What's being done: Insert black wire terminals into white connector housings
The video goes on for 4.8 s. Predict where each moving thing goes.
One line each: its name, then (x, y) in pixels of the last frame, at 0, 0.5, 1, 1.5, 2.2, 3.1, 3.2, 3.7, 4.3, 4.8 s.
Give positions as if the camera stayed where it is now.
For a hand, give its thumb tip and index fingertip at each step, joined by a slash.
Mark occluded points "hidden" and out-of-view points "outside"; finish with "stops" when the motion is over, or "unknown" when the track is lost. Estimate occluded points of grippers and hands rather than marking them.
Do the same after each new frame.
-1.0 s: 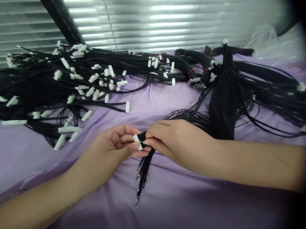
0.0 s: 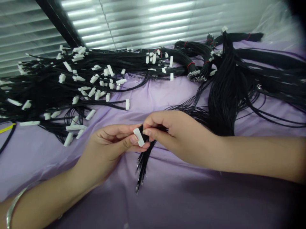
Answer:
white connector housing with attached black wires: (139, 137) (131, 129) (129, 127) (130, 128) (132, 128) stops
bunch of black wires with metal terminals: (145, 157) (140, 157) (144, 164) (140, 166) (145, 149) (144, 149) (143, 148) (144, 153) stops
left hand: (142, 136)/(142, 128) (138, 129)/(139, 121) (137, 127)/(136, 120) (137, 126)/(141, 120) (139, 129)/(141, 123) stops
right hand: (144, 130)/(144, 139) (148, 140)/(146, 141) (147, 150)/(151, 155) (144, 145)/(145, 152) (153, 127)/(158, 135) (146, 124)/(148, 128) (145, 123)/(148, 128) (150, 129)/(154, 135) stops

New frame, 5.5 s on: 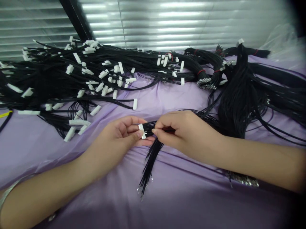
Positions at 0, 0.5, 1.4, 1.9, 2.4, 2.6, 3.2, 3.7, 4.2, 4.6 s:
white connector housing with attached black wires: (142, 131) (143, 131) (143, 131) (143, 131) (144, 132) (147, 133) (149, 136) (148, 136) (148, 136) (147, 131)
left hand: (151, 129)/(150, 124) (150, 130)/(150, 123) (152, 131)/(152, 125) (152, 131)/(152, 125) (152, 132)/(153, 126) (153, 136)/(157, 128) (155, 139)/(158, 130) (152, 141)/(155, 129) (152, 140)/(156, 130) (151, 135)/(156, 125)
right hand: (156, 132)/(165, 141) (154, 130)/(157, 133) (157, 130)/(160, 134) (154, 131)/(158, 137) (158, 133)/(160, 138) (160, 134)/(162, 139) (158, 141)/(158, 146) (158, 136)/(160, 148) (158, 139)/(159, 149) (155, 137)/(156, 138)

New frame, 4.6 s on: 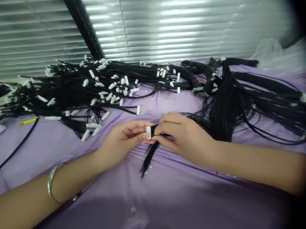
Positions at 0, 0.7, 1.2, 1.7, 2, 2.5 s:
white connector housing with attached black wires: (149, 132) (145, 130) (145, 128) (144, 127) (144, 128) (145, 129)
bunch of black wires with metal terminals: (151, 153) (151, 151) (151, 149) (152, 145) stops
left hand: (151, 135)/(156, 128) (149, 129)/(151, 123) stops
right hand: (155, 136)/(156, 138) (157, 135)/(157, 138) (158, 134)/(160, 139) (160, 129)/(154, 132) (159, 131)/(160, 136) (157, 131)/(158, 137)

